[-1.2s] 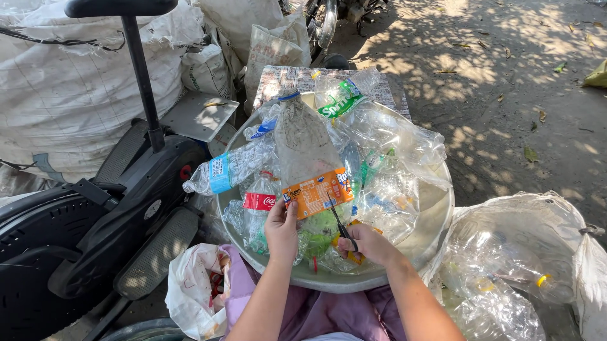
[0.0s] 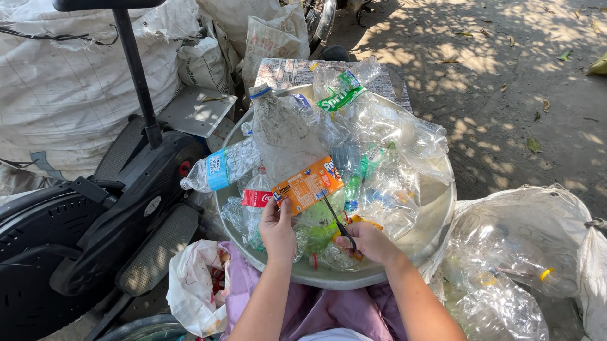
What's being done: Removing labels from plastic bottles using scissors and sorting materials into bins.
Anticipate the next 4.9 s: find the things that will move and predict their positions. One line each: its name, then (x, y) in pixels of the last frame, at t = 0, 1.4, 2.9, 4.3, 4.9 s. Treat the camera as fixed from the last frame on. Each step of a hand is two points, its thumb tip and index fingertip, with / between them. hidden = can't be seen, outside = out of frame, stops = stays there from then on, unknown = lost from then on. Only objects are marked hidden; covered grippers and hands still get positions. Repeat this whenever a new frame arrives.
clear plastic bottle with orange label: (295, 159) (299, 160) (304, 161) (311, 168) (314, 170)
left hand: (285, 201)/(282, 194) (289, 205)/(283, 196) (293, 208)/(288, 199) (298, 212)/(292, 201) (301, 213)/(295, 202)

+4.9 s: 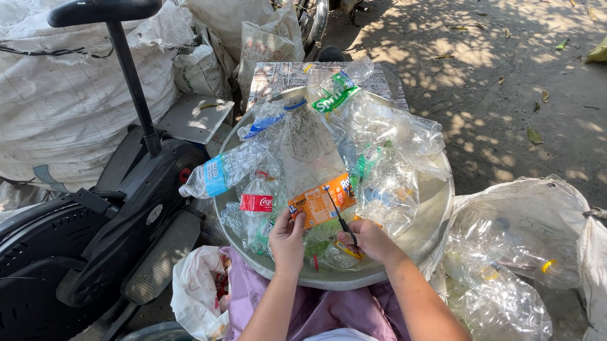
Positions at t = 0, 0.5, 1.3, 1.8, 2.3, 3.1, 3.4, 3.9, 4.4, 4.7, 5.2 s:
clear plastic bottle with orange label: (312, 172) (314, 172) (314, 173) (320, 175) (317, 177) (344, 189) stops
black scissors: (343, 224) (344, 224) (344, 223) (348, 215) (365, 207) (379, 204) (380, 201) (372, 198) (368, 194) (373, 194) (375, 198)
left hand: (302, 215)/(295, 205) (302, 215)/(295, 205) (301, 216)/(295, 205) (306, 217)/(299, 206) (298, 212)/(296, 204) (328, 235)/(325, 213) (349, 239)/(338, 208) (357, 240)/(342, 215) (341, 233)/(333, 221) (348, 232)/(338, 220) (345, 230)/(337, 210)
right hand: (335, 235)/(350, 247) (335, 236)/(350, 248) (336, 236)/(349, 248) (340, 232)/(350, 242) (350, 220)/(349, 216) (361, 212)/(364, 200) (362, 207)/(367, 199) (353, 205)/(366, 201) (356, 207)/(371, 200) (359, 205)/(376, 198) (352, 213)/(370, 196)

